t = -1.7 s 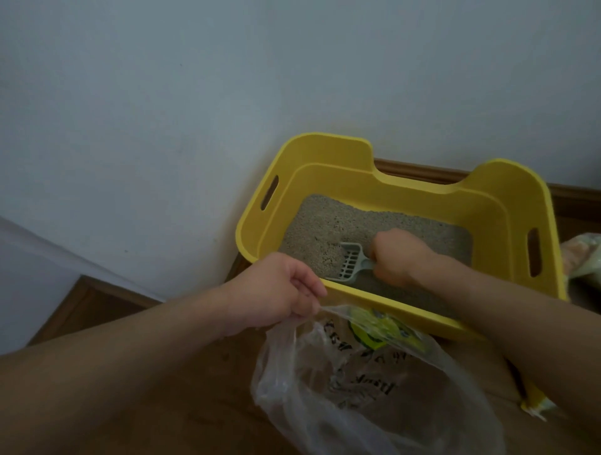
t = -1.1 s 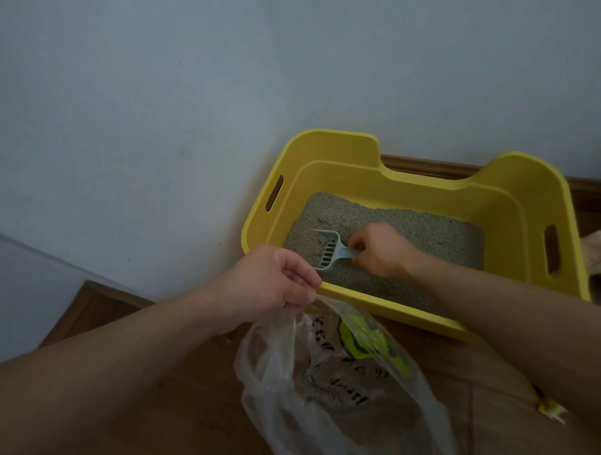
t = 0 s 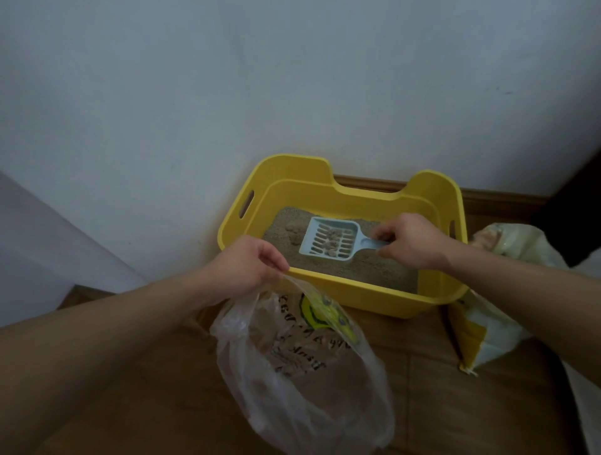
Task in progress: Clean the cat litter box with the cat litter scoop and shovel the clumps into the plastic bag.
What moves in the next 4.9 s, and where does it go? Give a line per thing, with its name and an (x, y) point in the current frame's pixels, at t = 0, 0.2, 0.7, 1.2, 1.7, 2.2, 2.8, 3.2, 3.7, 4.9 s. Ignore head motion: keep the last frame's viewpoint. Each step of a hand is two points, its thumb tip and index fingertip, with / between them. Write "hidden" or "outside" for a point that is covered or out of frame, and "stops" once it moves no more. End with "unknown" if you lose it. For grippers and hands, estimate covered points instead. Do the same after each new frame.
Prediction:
light blue slotted litter scoop: (338, 240) (343, 243) (341, 309) (311, 352) (312, 339) (324, 327) (364, 258) (386, 249) (363, 250) (299, 229)
translucent plastic bag with smiley face: (305, 361) (303, 363) (301, 379) (299, 374) (300, 376) (302, 372) (303, 363) (305, 359) (305, 345) (295, 325)
left hand: (283, 276)/(287, 272) (281, 277)/(284, 272) (272, 278)/(275, 274) (266, 278)/(269, 274) (270, 277)/(275, 273) (269, 276)/(274, 271) (273, 275)/(278, 271) (282, 270)/(286, 261) (282, 269)/(288, 255) (285, 269)/(287, 253)
right hand: (379, 248)/(373, 246) (386, 251)/(376, 245) (398, 304)/(382, 297) (359, 334)/(344, 338) (363, 326)/(351, 334) (375, 315)/(359, 309) (414, 261)/(401, 252) (425, 247)/(415, 247) (386, 247)/(384, 248) (324, 236)/(316, 232)

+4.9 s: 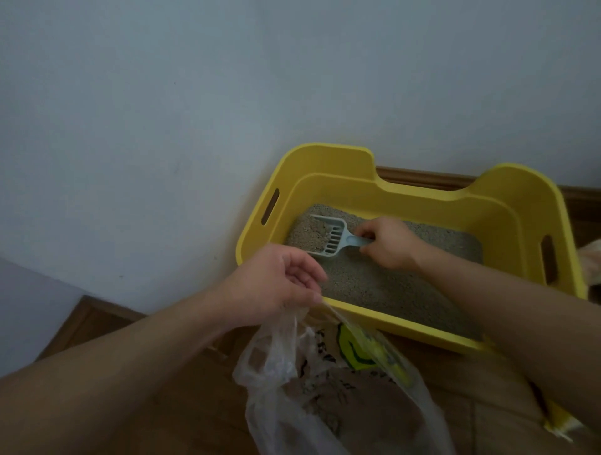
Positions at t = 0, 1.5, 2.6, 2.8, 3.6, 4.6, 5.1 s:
light blue slotted litter scoop: (332, 236) (402, 309) (347, 393) (349, 391) (429, 270) (373, 236) (339, 224)
translucent plastic bag with smiley face: (338, 387) (346, 446) (341, 447) (341, 448) (347, 428) (339, 377) (321, 352)
left hand: (321, 302)/(325, 282) (297, 317)/(311, 305) (292, 321)/(303, 308) (292, 321)/(303, 307) (299, 317)/(308, 301) (313, 295)/(318, 273) (312, 294)/(315, 272)
right hand: (365, 246)/(354, 240) (482, 319)/(461, 310) (426, 387)/(411, 397) (430, 384)/(417, 396) (511, 280)/(485, 262) (405, 231)/(396, 233) (363, 221)/(359, 226)

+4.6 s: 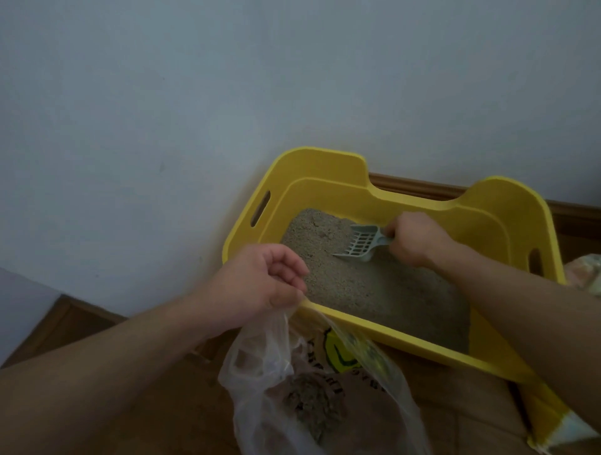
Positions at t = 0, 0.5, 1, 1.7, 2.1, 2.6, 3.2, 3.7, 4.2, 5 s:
light blue slotted litter scoop: (364, 242) (331, 229) (327, 226) (343, 223) (372, 236) (390, 274) (361, 437) (336, 421) (336, 407) (365, 279)
translucent plastic bag with smiley face: (321, 387) (304, 361) (309, 365) (321, 384) (328, 406) (326, 449) outside outside outside (317, 443)
left hand: (299, 301)/(305, 279) (298, 300)/(302, 278) (297, 301)/(300, 278) (299, 303)/(301, 281) (293, 306)/(296, 287) (276, 319)/(284, 303) (264, 334)/(270, 319) (260, 333)/(266, 317) (265, 329)/(271, 312) (260, 333)/(264, 315)
right hand: (396, 239)/(387, 241) (355, 227)/(351, 232) (358, 232)/(345, 224) (389, 237)/(375, 224) (426, 249)/(412, 232) (468, 291)/(446, 268) (445, 428)/(413, 411) (410, 405)/(385, 406) (411, 395)/(395, 414) (426, 312)/(414, 301)

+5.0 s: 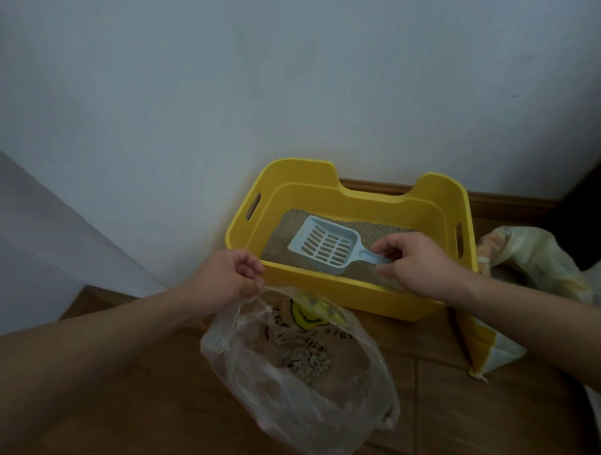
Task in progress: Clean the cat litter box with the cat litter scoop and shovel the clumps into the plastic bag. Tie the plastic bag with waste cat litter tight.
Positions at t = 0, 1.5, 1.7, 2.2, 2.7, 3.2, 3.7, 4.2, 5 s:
light blue slotted litter scoop: (332, 245) (302, 232) stops
translucent plastic bag with smiley face: (302, 366) (307, 352) (306, 359) (304, 364) (303, 365) (304, 364) (340, 355) (428, 313) (462, 279)
left hand: (257, 291)/(259, 276) (276, 278)/(273, 266) (275, 278)/(272, 266) (265, 307)/(261, 277) (239, 317)/(244, 287) (263, 290)/(261, 270) (339, 287)/(332, 258) (463, 212)/(433, 198) (478, 167)/(470, 151)
right hand: (377, 265)/(367, 257) (316, 247)/(325, 232) (319, 249)/(327, 230) (341, 324)/(346, 300) (363, 362)/(377, 342) (356, 338)/(366, 331) (361, 282)/(363, 251) (428, 185)/(437, 146) (485, 196)/(512, 220)

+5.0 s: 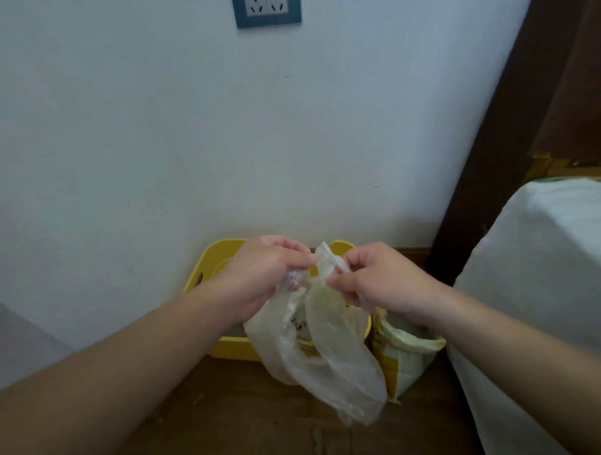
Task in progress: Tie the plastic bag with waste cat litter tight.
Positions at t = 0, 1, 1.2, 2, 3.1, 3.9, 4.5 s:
translucent plastic bag with smiley face: (319, 333) (311, 343) (306, 348) (300, 347) (302, 342) (303, 344) (310, 344)
left hand: (319, 265)/(311, 258) (328, 287)/(319, 278) (325, 300)/(316, 293) (307, 275)/(300, 272) (316, 249)/(306, 268) (320, 288)/(294, 288) (323, 304)/(295, 300)
right hand: (327, 280)/(343, 291) (319, 292)/(313, 284) (320, 286)/(313, 271) (308, 301)/(304, 283) (304, 273)/(309, 277) (329, 290)/(327, 285) (317, 268)/(320, 286)

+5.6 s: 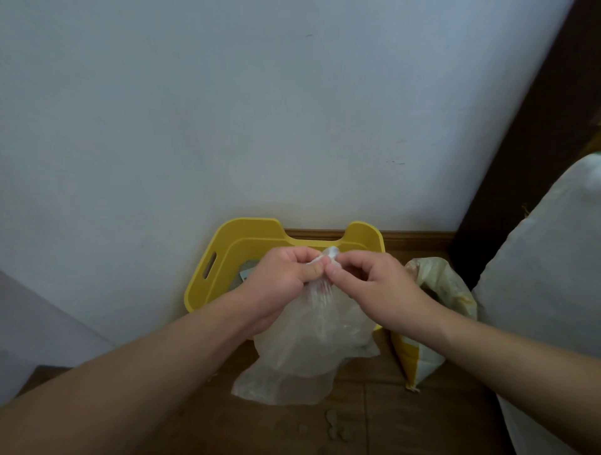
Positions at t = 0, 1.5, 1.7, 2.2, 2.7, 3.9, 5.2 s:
translucent plastic bag with smiley face: (310, 336) (289, 296) (290, 295) (288, 296) (288, 301) (314, 300) (373, 272)
left hand: (329, 263)/(336, 271) (238, 246)/(229, 262) (237, 249)/(229, 264) (233, 256)/(223, 271) (232, 257)/(231, 269) (302, 233)/(301, 227) (331, 298)/(309, 226)
right hand: (324, 264)/(325, 281) (378, 244)/(389, 260) (381, 248)/(393, 263) (384, 252)/(394, 268) (378, 246)/(376, 256) (361, 234)/(361, 229) (349, 206)/(331, 182)

